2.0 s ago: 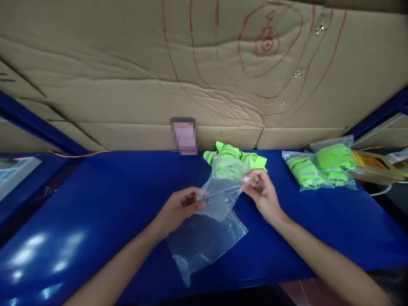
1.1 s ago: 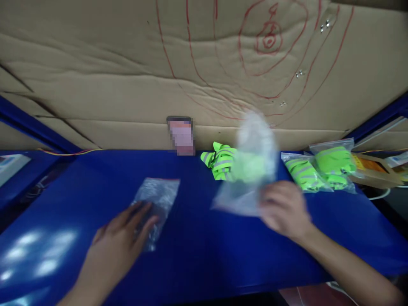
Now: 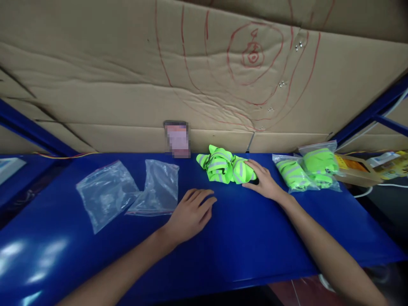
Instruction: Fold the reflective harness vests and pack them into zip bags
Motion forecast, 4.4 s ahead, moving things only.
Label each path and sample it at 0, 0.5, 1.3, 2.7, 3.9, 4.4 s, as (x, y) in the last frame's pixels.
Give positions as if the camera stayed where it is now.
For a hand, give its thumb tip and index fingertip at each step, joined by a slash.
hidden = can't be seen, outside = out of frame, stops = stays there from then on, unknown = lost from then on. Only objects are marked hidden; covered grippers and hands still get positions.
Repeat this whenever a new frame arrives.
neon green reflective harness vest: (244, 172) (229, 199) (224, 204) (222, 204) (219, 195) (266, 212)
left hand: (209, 205)/(217, 202) (214, 214)/(213, 195) (217, 219)/(219, 195) (208, 214)/(215, 202) (202, 193)/(207, 185) (233, 195)/(249, 163)
right hand: (245, 182)/(247, 161) (246, 193)/(241, 189) (232, 224)/(235, 191) (248, 207)/(239, 203) (263, 182)/(262, 174) (243, 203)/(238, 172)

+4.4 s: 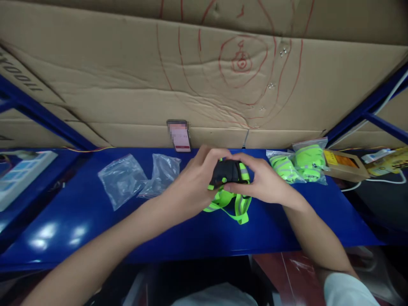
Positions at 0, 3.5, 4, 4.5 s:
neon green reflective harness vest: (229, 189) hidden (207, 184) (210, 195)

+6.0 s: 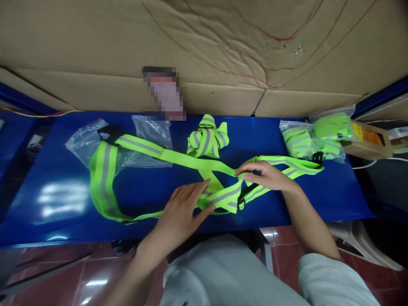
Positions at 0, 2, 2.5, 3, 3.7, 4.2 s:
neon green reflective harness vest: (214, 183) (213, 181) (217, 164) (205, 196) (206, 181) (203, 178)
right hand: (241, 178)/(235, 176) (333, 188)/(342, 180) outside (329, 150)/(335, 135) (243, 231)/(240, 218) (268, 215)/(267, 215)

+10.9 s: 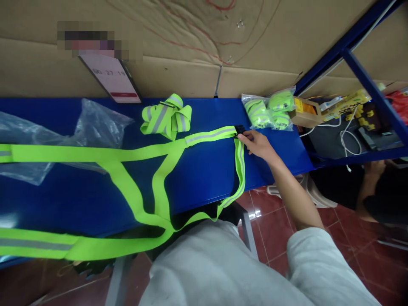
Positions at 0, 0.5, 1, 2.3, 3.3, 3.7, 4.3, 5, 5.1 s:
neon green reflective harness vest: (147, 183) (140, 183) (143, 186) (166, 177) (173, 165) (176, 160) (172, 154) (183, 153) (183, 154)
right hand: (238, 136)/(242, 136) (235, 135)/(245, 130) (227, 118)/(228, 99) (186, 159)/(175, 137) unknown

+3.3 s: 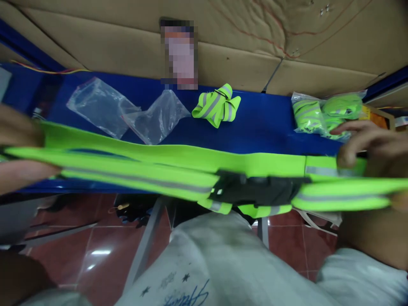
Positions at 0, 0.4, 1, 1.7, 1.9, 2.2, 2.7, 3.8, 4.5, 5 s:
neon green reflective harness vest: (219, 148) (222, 145) (220, 139) (224, 140) (225, 142) (222, 151) (227, 144) (209, 167) (207, 166) hidden

